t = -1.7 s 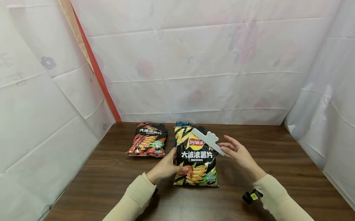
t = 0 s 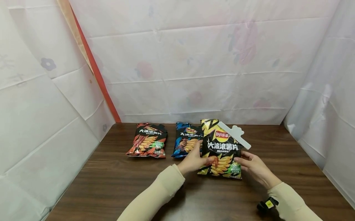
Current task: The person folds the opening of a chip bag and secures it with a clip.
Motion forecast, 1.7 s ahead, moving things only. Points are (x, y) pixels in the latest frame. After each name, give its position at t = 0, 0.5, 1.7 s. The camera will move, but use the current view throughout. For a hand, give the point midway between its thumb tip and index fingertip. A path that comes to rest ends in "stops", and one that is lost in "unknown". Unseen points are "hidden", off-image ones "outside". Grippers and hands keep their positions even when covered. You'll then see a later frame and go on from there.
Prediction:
yellow and black chip bag with white clip: (221, 150) (230, 147) (239, 141)
left hand: (204, 148) (214, 145) (223, 151)
right hand: (234, 155) (241, 151) (250, 142)

